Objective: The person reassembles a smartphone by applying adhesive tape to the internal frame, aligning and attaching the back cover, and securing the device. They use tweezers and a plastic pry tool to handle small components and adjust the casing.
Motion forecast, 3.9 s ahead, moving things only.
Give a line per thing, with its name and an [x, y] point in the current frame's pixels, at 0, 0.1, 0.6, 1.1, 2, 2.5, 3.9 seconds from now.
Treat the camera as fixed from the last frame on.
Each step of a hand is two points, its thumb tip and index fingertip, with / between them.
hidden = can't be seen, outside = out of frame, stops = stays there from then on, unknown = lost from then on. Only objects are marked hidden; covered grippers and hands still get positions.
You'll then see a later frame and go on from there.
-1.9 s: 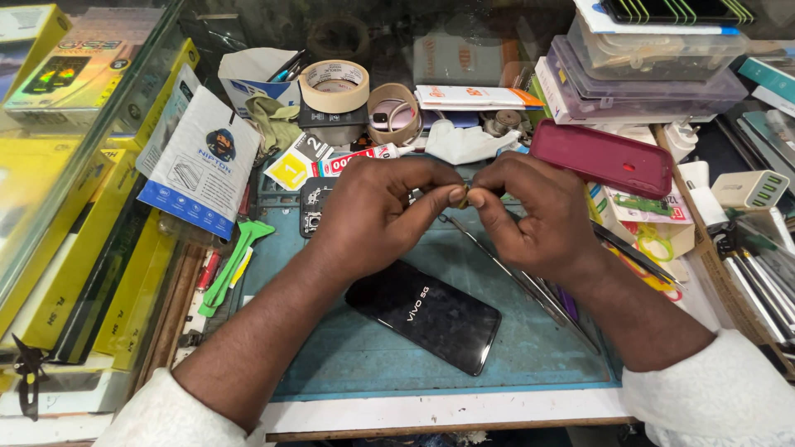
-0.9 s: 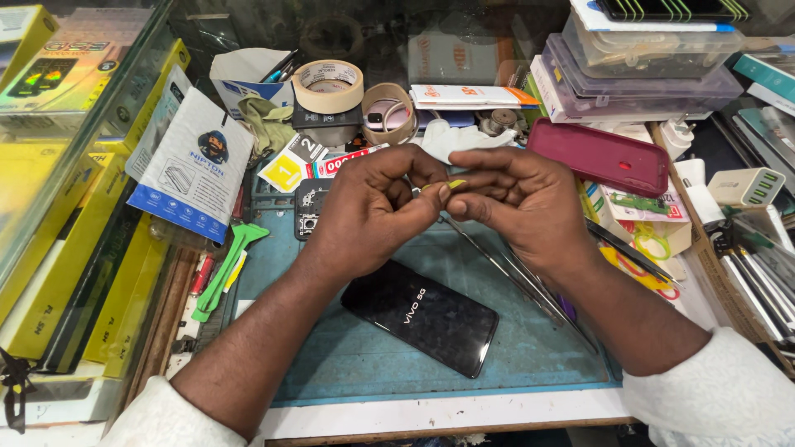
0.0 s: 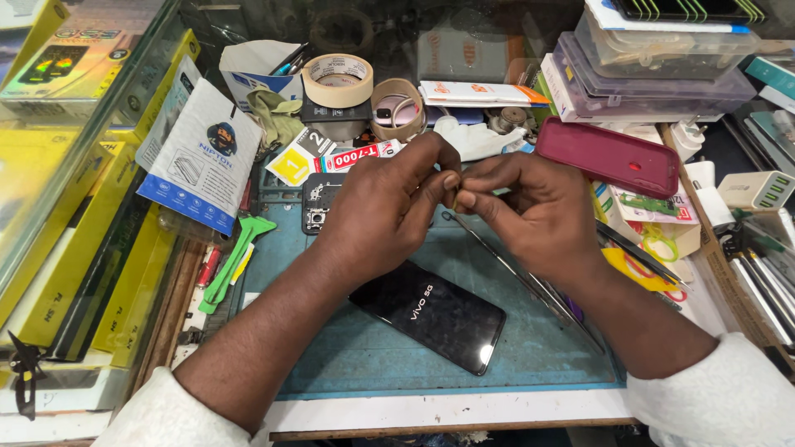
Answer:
yellow-green rubber band: hidden hidden hidden [454, 198] [438, 179] [449, 187] [452, 183]
left hand: [450, 177]/[446, 171] [452, 176]/[448, 170] [466, 196]/[465, 188] [463, 211]/[449, 197] [453, 189]/[448, 187] [460, 191]/[447, 184] [449, 172]/[449, 170]
right hand: [471, 198]/[475, 190] [475, 197]/[479, 191] [491, 184]/[489, 178] [483, 185]/[483, 179] [468, 188]/[465, 172] [469, 195]/[450, 203] [472, 190]/[471, 191]

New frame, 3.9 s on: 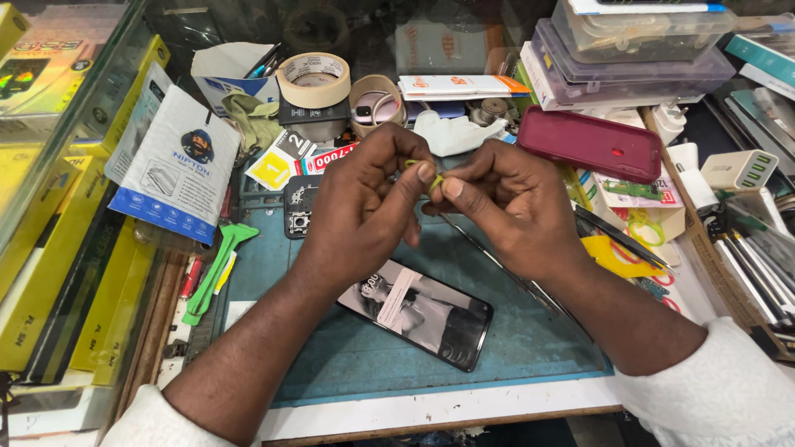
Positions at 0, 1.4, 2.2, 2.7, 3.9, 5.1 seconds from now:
yellow-green rubber band: [432, 179] [431, 176] [374, 149] [383, 148] [437, 202] hidden
left hand: [427, 168]/[428, 165] [419, 180]/[414, 178] [305, 99]/[296, 107] [309, 98]/[303, 105] [434, 202]/[427, 190] [362, 202]/[350, 187]
right hand: [453, 185]/[453, 186] [435, 205]/[436, 144] [444, 202]/[451, 202] [454, 199]/[465, 192] [445, 199]/[455, 183] [451, 248]/[450, 228]

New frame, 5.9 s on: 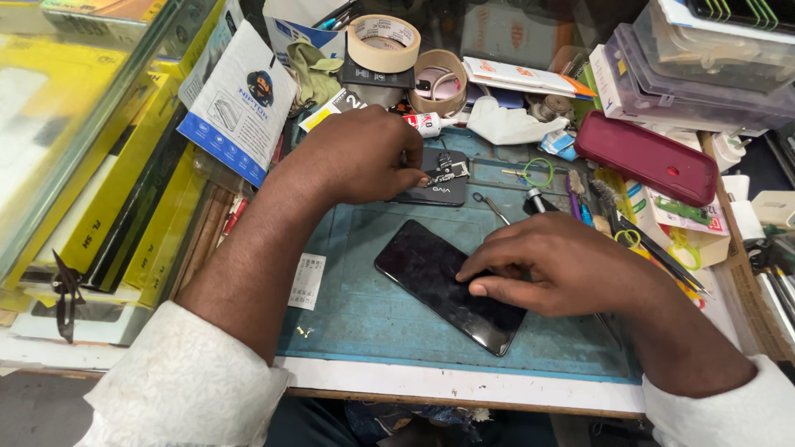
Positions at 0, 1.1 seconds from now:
right hand: [480, 300]/[464, 282] [493, 286]/[474, 281]

